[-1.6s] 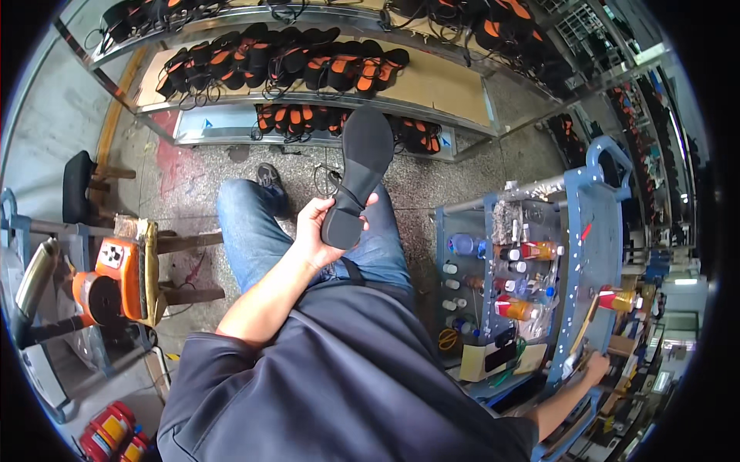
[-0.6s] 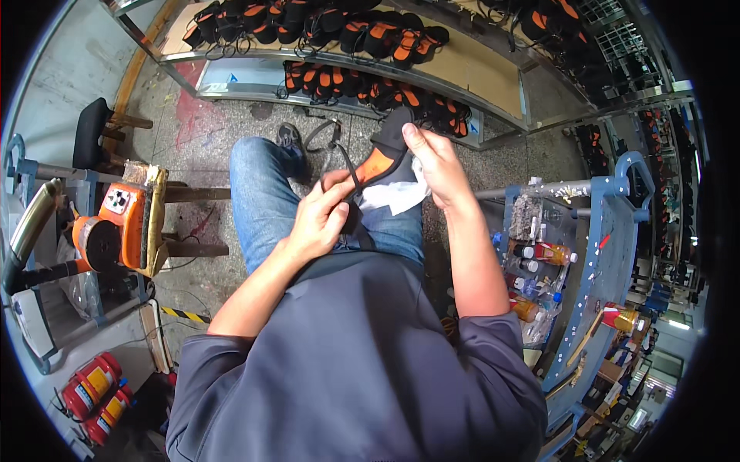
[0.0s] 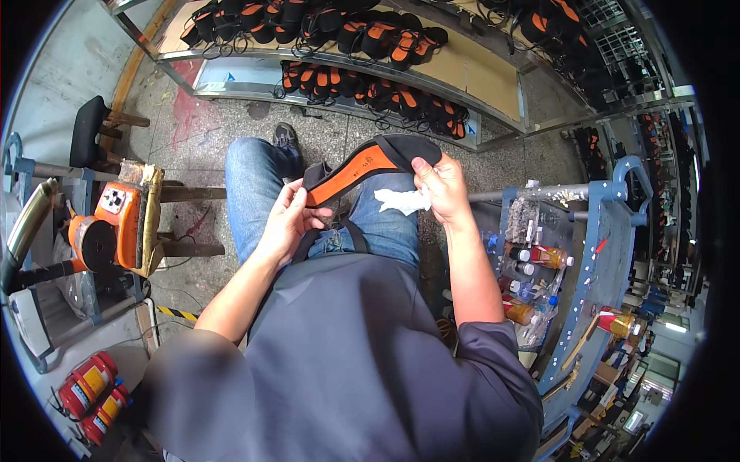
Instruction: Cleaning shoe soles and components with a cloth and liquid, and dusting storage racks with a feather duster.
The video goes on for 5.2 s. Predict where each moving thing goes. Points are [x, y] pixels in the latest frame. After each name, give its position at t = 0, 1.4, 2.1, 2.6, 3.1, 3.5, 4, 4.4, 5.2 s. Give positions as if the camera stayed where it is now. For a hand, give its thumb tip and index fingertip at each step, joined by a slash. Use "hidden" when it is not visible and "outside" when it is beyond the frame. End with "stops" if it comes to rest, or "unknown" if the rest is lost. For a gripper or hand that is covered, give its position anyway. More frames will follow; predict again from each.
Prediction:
black sandal with orange insole: [368, 165] [361, 182] [181, 121] [91, 154] [77, 169] [74, 174] [188, 166] [251, 166] [294, 184]
white cloth: [402, 201] hidden hidden hidden hidden [511, 284] [235, 211] [275, 203] [319, 213]
wooden-handled hammer: hidden hidden hidden hidden hidden [551, 307] [270, 208] [298, 210] [346, 228]
left hand: [306, 199]/[311, 182] [330, 168]/[345, 162] [183, 131]/[184, 109] [84, 164]/[92, 140] [67, 180]/[78, 156] [66, 182]/[75, 158] [210, 207]/[175, 151] [275, 222]/[240, 158] [312, 227]/[283, 169]
right hand: [417, 167]/[411, 160] [366, 201]/[374, 185] [598, 362]/[596, 360] unknown

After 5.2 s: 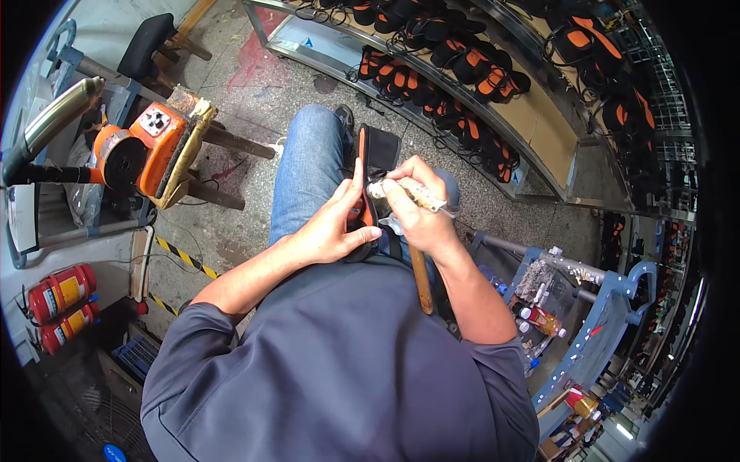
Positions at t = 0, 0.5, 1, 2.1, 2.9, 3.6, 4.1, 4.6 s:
black sandal with orange insole: [369, 185] [387, 173] [396, 204] [406, 186] [411, 181] [423, 174] [433, 102] [468, 76]
white cloth: [394, 225] [432, 231] [411, 247] [401, 246] [409, 247] [416, 248] [456, 216] [467, 197]
wooden-handled hammer: [415, 248] [452, 240] [431, 259] [419, 264] [420, 262] [430, 259] [487, 238] [502, 209]
left hand: [371, 232]/[363, 166] [343, 207]/[384, 163] [342, 216]/[395, 195] [388, 207]/[397, 194] [395, 210]/[401, 194] [410, 197]/[417, 183] [404, 123]/[426, 120] [441, 73]/[456, 75]
right hand: [389, 186]/[388, 185] [462, 205]/[467, 189] [439, 186]/[425, 189] [430, 196]/[419, 197] [432, 197]/[426, 197] [450, 194]/[444, 195] [508, 205]/[497, 196] [515, 196]/[504, 185]

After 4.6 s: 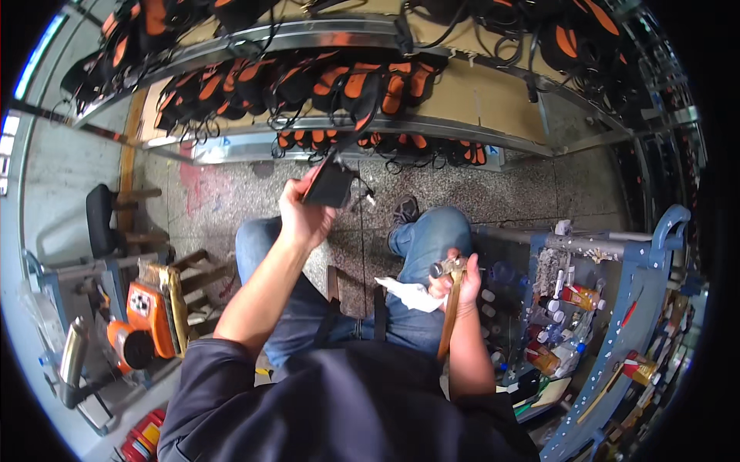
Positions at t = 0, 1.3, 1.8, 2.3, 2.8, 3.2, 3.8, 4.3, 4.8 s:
white cloth: [410, 295] outside outside stops
wooden-handled hammer: [451, 303] outside outside outside stops
right hand: [477, 254]/[455, 254] [570, 460]/[576, 450] outside/[570, 459] [593, 453]/[607, 451] [399, 349]/[444, 319] [424, 354]/[463, 331] outside outside unknown

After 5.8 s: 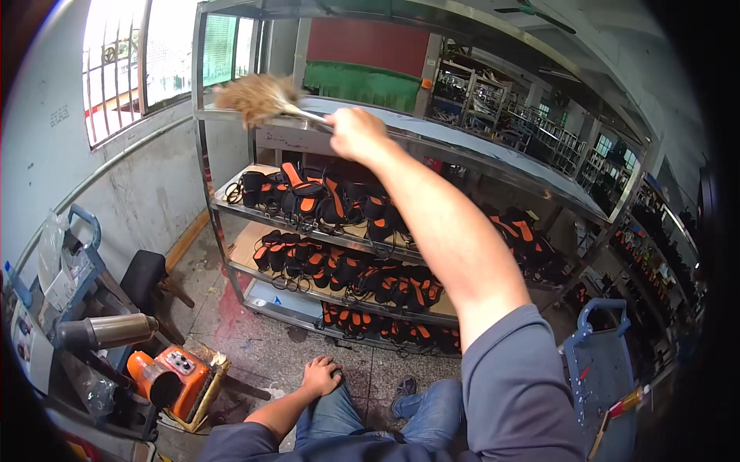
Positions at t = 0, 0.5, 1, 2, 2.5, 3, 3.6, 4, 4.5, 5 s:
brown feather duster: [266, 100] [584, 201] [541, 174] [351, 107] outside [496, 0] [625, 122] [557, 70] hidden hidden
left hand: [339, 376]/[338, 367] [326, 373]/[328, 365] [322, 371]/[324, 364] [328, 375]/[328, 368] [307, 375]/[307, 367] [298, 363]/[301, 356] [315, 364]/[316, 358] [334, 370]/[335, 365] [363, 377]/[364, 372] [385, 375]/[386, 368]
right hand: [349, 137]/[340, 134] [621, 263]/[618, 253] [593, 241]/[590, 234] [476, 171]/[464, 164] outside outside [665, 128]/[661, 123] [626, 85]/[627, 85] unknown

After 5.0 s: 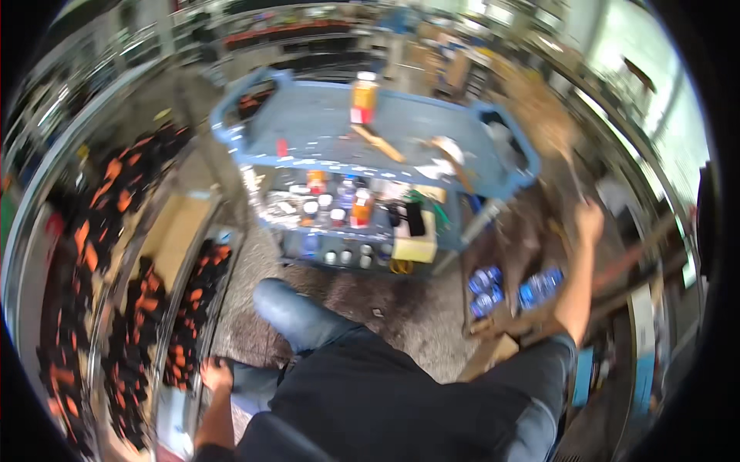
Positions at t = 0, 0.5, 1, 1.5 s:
metal shelving rack with sandals: [98, 266] [98, 266] [77, 127] [56, 68]
left hand: [221, 366]/[214, 361] [82, 237]/[69, 219] [59, 143]/[50, 134] [46, 97]/[42, 92]
right hand: [573, 190]/[572, 188] [523, 69]/[529, 69] [133, 46]/[147, 33] [109, 39]/[115, 31]

